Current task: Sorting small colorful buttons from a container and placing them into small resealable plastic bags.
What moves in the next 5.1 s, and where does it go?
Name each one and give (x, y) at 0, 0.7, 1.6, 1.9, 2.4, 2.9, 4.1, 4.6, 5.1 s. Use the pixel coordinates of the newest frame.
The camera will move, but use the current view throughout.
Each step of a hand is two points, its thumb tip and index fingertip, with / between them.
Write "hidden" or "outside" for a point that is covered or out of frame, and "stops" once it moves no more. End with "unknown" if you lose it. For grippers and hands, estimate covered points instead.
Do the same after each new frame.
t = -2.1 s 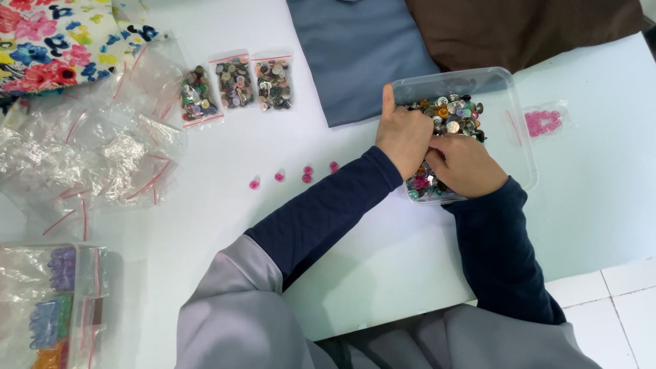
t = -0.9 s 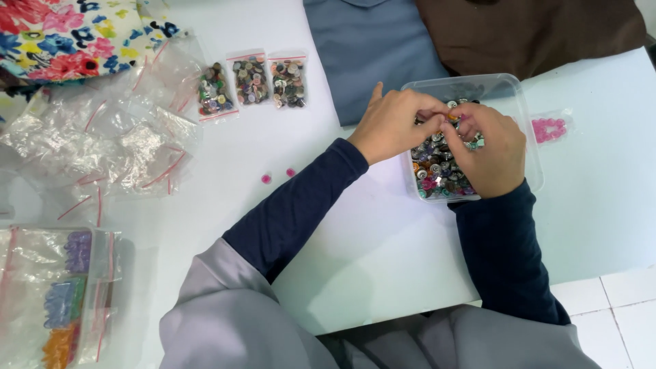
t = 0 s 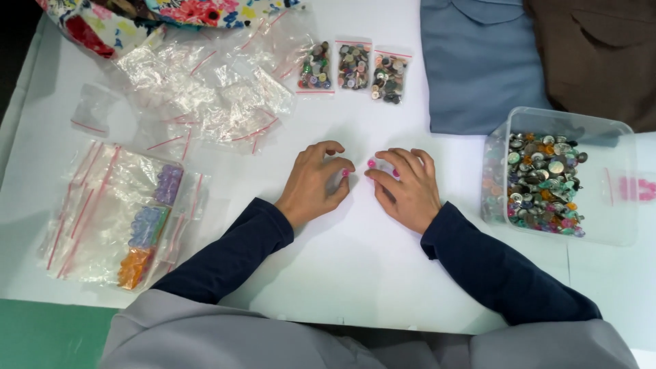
left hand: (344, 179)/(351, 170) (346, 174)/(347, 149) (344, 177)/(352, 169) (347, 178)/(351, 155) (347, 175)/(351, 156) (484, 163)/(500, 139) (534, 182)/(535, 182) (536, 184)/(582, 156) (498, 187)/(501, 203)
right hand: (376, 179)/(370, 174) (372, 181)/(360, 168) (375, 175)/(366, 166) (371, 177)/(371, 162) (372, 176)/(372, 161) (528, 182)/(534, 164) (560, 191)/(558, 168) (571, 188)/(570, 156) (586, 176)/(575, 154)

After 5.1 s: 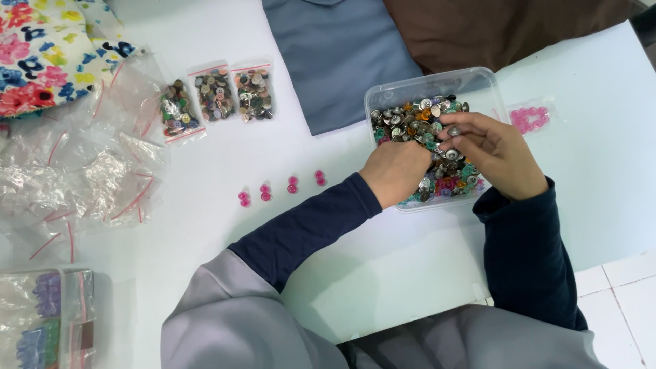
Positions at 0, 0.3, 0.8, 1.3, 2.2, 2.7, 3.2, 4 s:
small clear zip bag: hidden hidden hidden hidden hidden hidden (120, 220) (91, 243)
pair of pink buttons: hidden (453, 136) (446, 140) (439, 145) (231, 215) (212, 215) hidden hidden
left hand: (399, 166)/(406, 181) (429, 154)/(428, 168) (442, 160)/(443, 156) (434, 158)/(432, 149) (204, 215)/(202, 207) (202, 225)/(199, 216) (149, 222)/(132, 214) (129, 237)/(123, 223)
right hand: (454, 139)/(440, 120) (455, 138)/(439, 116) (449, 141)/(436, 142) (436, 152)/(441, 138) (232, 221)/(223, 217) (226, 216)/(205, 203) (169, 224)/(152, 209) (161, 238)/(139, 219)

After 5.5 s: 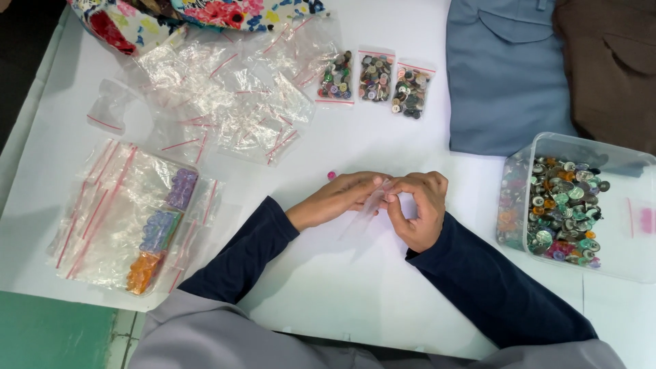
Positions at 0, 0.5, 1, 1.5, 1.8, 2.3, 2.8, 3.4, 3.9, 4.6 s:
small clear zip bag: (369, 208) (372, 197) (312, 148) (305, 147) (331, 172) (346, 176) (327, 158) (363, 192) (362, 182) (349, 165)
pair of pink buttons: (331, 175) (331, 175) (331, 175) (365, 169) (388, 164) (331, 198) (326, 186) (347, 205) hidden hidden
pair of pink buttons: hidden (364, 176) (364, 176) (364, 176) (364, 176) hidden hidden (385, 175) (348, 201) hidden
left hand: (383, 174)/(395, 182) (382, 178)/(392, 192) (297, 108)/(334, 113) (290, 115)/(325, 113) (326, 141)/(366, 145) (333, 147)/(372, 153) (311, 128)/(345, 125) (366, 170)/(395, 177) (357, 154)/(387, 163) (336, 131)/(370, 131)
right hand: (390, 190)/(389, 191) (392, 193)/(383, 197) (362, 194)/(353, 182) (341, 191)/(332, 186) (384, 172)/(378, 159) (384, 161)/(375, 150) (363, 193)/(360, 190) (384, 181)/(376, 170) (396, 172)/(382, 156) (390, 187)/(389, 181)

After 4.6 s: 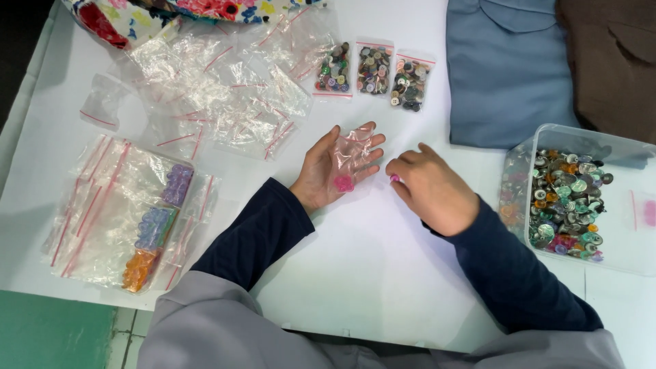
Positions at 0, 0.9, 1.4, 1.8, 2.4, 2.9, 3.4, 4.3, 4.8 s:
small clear zip bag: (351, 160) (350, 159) (355, 160) (367, 173) (361, 168) (362, 169) (377, 188) (394, 141) (388, 145)
pair of pink buttons: (395, 178) (347, 177) hidden hidden hidden hidden hidden hidden hidden
pair of pink buttons: (415, 178) (415, 178) (407, 167) (401, 157) (357, 184) hidden hidden hidden hidden
pair of pink buttons: (443, 184) (443, 184) (443, 184) (443, 184) (443, 184) (419, 181) (389, 179) hidden hidden
left hand: (336, 125)/(372, 125) (337, 123)/(372, 125) (344, 126)/(378, 129) (369, 148)/(395, 152) (359, 139)/(390, 141) (358, 138)/(391, 141) (386, 168)/(406, 177) (387, 177)/(386, 150) (389, 179)/(380, 169)
right hand: (392, 182)/(391, 177) (423, 185)/(422, 160) (415, 185)/(405, 181) (399, 161)/(395, 153) (443, 167)/(442, 142) (438, 194)/(431, 186) (397, 174)/(394, 163) (394, 153)/(397, 156) (389, 159)/(393, 151)

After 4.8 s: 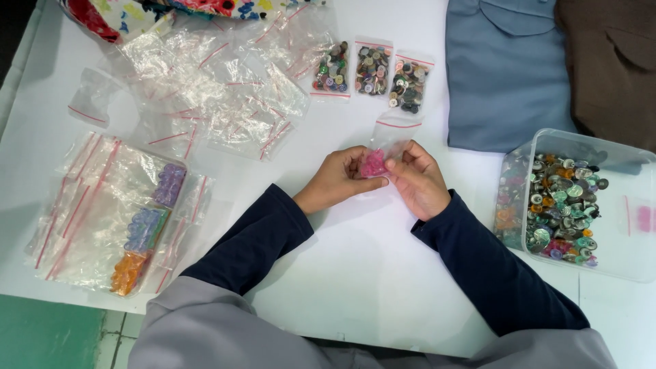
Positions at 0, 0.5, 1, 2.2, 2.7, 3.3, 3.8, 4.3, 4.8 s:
small clear zip bag: (386, 147) (387, 145) (385, 146) (392, 151) (395, 142) (393, 137) (405, 135) (394, 143) (391, 140)
left hand: (386, 181)/(378, 171) (384, 176)/(375, 175) (385, 180)/(378, 178) (380, 174)/(378, 176) (381, 167)/(383, 164) (380, 167)/(384, 162) (371, 149)/(377, 147) (379, 171)/(379, 161) (376, 164)/(383, 159)
right hand: (387, 160)/(391, 153) (388, 160)/(386, 147) (387, 164)/(387, 145) (385, 167)/(395, 151) (388, 159)/(395, 139) (386, 166)/(395, 140) (394, 159)/(403, 136) (390, 167)/(399, 141) (388, 167)/(398, 140)

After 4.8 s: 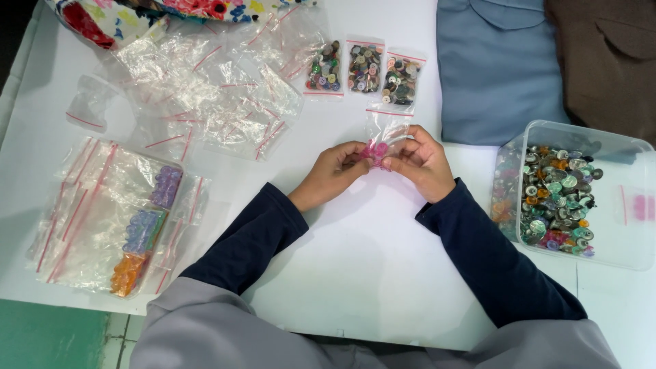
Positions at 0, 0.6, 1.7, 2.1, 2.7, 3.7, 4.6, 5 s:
small clear zip bag: (385, 137) (395, 152) (385, 145) (383, 145) (385, 151) (390, 152) (389, 142) (386, 145)
left hand: (371, 162)/(378, 156) (375, 175)/(374, 163) (373, 161)/(374, 159) (376, 162)/(377, 156) (375, 167)/(375, 161) (383, 183)/(376, 149) (375, 158)/(378, 150) (370, 155)/(374, 160)
right hand: (384, 164)/(392, 137) (388, 161)/(387, 149) (376, 179)/(379, 147) (376, 176)/(377, 152) (374, 178)/(377, 159) (384, 167)/(385, 153) (398, 154)/(398, 135) (394, 159)/(396, 139)

